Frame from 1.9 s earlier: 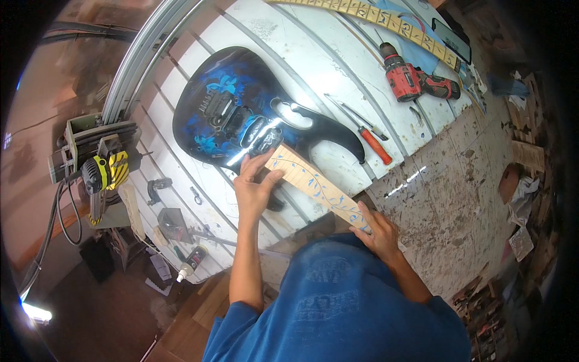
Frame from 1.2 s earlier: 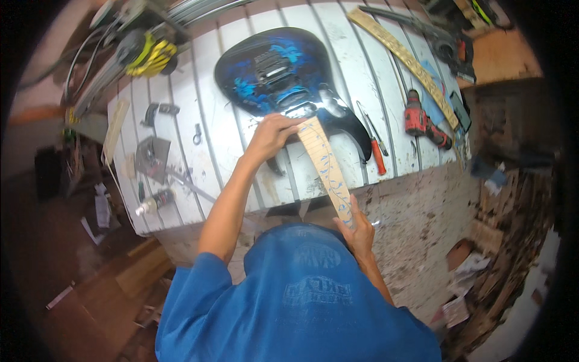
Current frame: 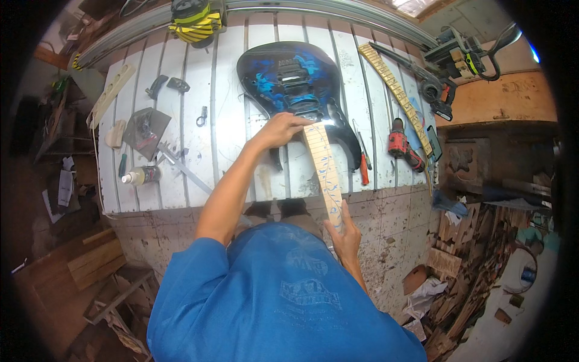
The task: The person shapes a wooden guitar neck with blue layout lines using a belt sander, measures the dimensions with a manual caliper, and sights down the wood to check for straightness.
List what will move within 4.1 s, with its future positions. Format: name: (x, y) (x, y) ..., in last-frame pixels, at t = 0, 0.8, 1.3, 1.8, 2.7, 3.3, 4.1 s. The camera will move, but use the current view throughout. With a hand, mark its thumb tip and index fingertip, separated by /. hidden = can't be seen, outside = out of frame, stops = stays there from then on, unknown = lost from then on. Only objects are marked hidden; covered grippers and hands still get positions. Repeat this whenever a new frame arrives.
wooden guitar neck with blue vine pattern: (326, 174) (326, 174) (329, 173) (325, 191) (302, 254) (300, 331) (270, 292)
long metal caliper: (186, 171) (186, 171) (186, 171) (186, 171) (186, 171) (186, 171) (206, 176)
left hand: (302, 128)/(314, 123) (303, 128)/(313, 123) (295, 114)/(299, 104) (346, 195)/(348, 203) (319, 252)/(317, 249) (297, 316)/(290, 316) (276, 291)/(267, 295)
right hand: (326, 223)/(345, 202) (326, 223)/(346, 201) (327, 226)/(351, 207) (341, 230)/(356, 206) (373, 217)/(370, 210) (322, 348)/(296, 343) (241, 221)/(245, 197)

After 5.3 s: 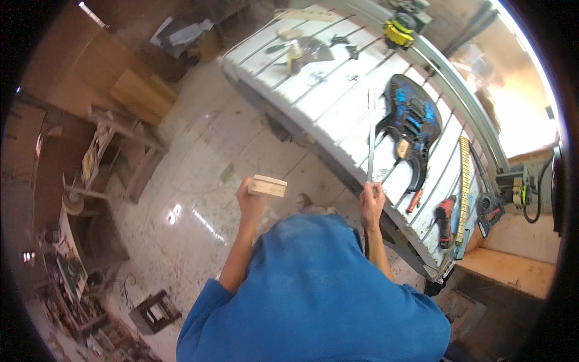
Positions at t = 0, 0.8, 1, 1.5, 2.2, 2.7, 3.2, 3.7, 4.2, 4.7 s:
wooden guitar neck with blue vine pattern: (262, 190) (263, 225) (264, 228) (270, 227) (273, 222) stops
long metal caliper: (372, 136) (361, 153) (353, 162) (357, 158) (356, 173) stops
left hand: (272, 184)/(259, 187) (283, 219)/(271, 216) (283, 221)/(273, 219) (289, 221)/(277, 218) (292, 220)/(279, 216) (292, 221)/(278, 215) (292, 223)/(276, 219) (291, 226)/(275, 220) unknown
right hand: (367, 183)/(367, 190) (357, 154)/(366, 151) (355, 169)/(359, 161) (358, 167)/(363, 152) (357, 180)/(359, 167) (354, 179)/(356, 165) stops

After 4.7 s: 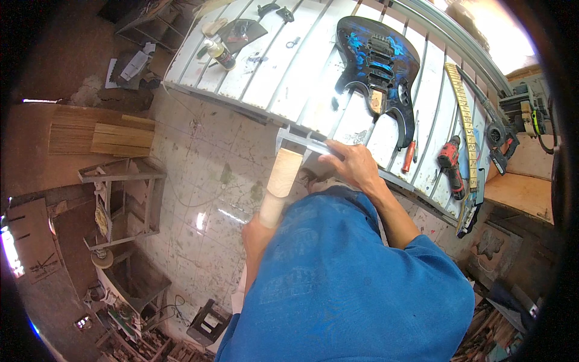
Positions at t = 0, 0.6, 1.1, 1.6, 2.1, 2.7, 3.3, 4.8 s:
wooden guitar neck with blue vine pattern: (264, 227) (264, 228) (264, 227) (264, 227) (264, 227) (264, 226) (240, 229) (250, 351)
long metal caliper: (329, 152) (328, 151) (327, 151) (326, 151) (327, 151) (328, 150) (298, 80) hidden
left hand: (281, 222)/(265, 220) (280, 221)/(265, 221) (280, 221)/(264, 219) (280, 221)/(263, 220) (280, 221)/(264, 219) (280, 219)/(264, 218) (256, 238)/(254, 224) (237, 338)/(237, 336)
right hand: (320, 160)/(327, 145) (319, 160)/(326, 144) (318, 159)/(324, 144) (317, 159)/(324, 144) (318, 159)/(326, 144) (321, 155)/(327, 142) (294, 88)/(303, 73) (237, 329)/(232, 326)

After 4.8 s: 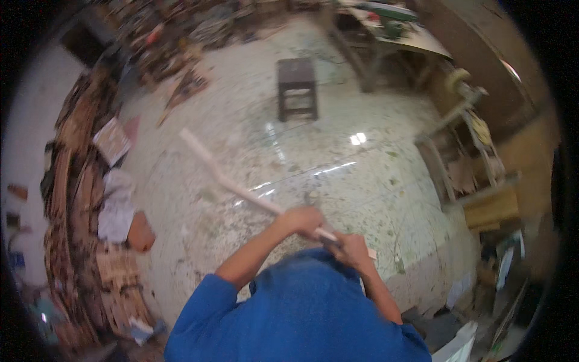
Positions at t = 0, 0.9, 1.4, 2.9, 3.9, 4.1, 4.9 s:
wooden guitar neck with blue vine pattern: (271, 207) (224, 62) (216, 30) (267, 10) outside outside outside
left hand: (318, 240)/(314, 230) (214, 61)/(228, 59) (210, 30)/(221, 30) (266, 10)/(271, 14) outside outside outside
right hand: (326, 248)/(331, 237) (217, 47)/(215, 54) (209, 15)/(210, 21) (267, 5)/(268, 11) outside/(292, 1) (298, 1)/(303, 4) outside

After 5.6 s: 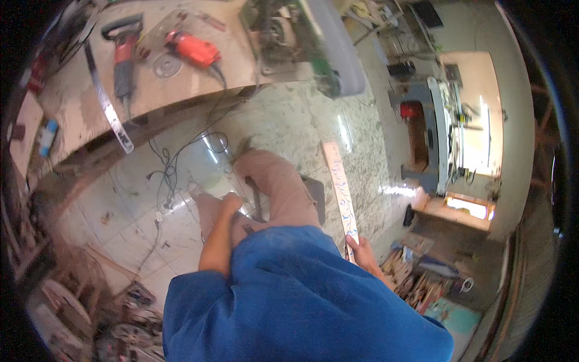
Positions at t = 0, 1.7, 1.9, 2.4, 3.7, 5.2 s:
wooden guitar neck with blue vine pattern: (344, 204) (385, 107) (395, 98) (373, 79) (369, 73) (367, 88)
left hand: (245, 199)/(235, 199) (235, 141)/(229, 145) (252, 56)/(252, 63) (343, 10)/(339, 4) outside outside
right hand: (348, 237)/(346, 242) (378, 153)/(377, 154) (396, 149)/(400, 148) (392, 134)/(400, 134) (391, 134)/(395, 125) (390, 169)/(395, 155)

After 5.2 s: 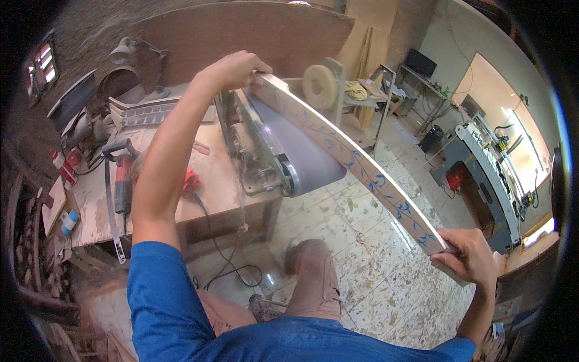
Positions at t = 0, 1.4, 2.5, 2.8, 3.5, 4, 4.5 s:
wooden guitar neck with blue vine pattern: (353, 160) (350, 145) (326, 146) (306, 130) (305, 126) (364, 156) (370, 153)
left hand: (260, 83)/(269, 76) (244, 73)/(253, 71) (238, 70)/(254, 64) (225, 67)/(243, 57) (224, 65)/(243, 58) (272, 93)/(287, 85) (274, 95)/(287, 87)
right hand: (434, 262)/(436, 238) (435, 221)/(431, 200) (400, 230)/(392, 188) (369, 191)/(358, 155) (368, 182)/(356, 150) (446, 240)/(443, 212) (450, 223)/(446, 197)

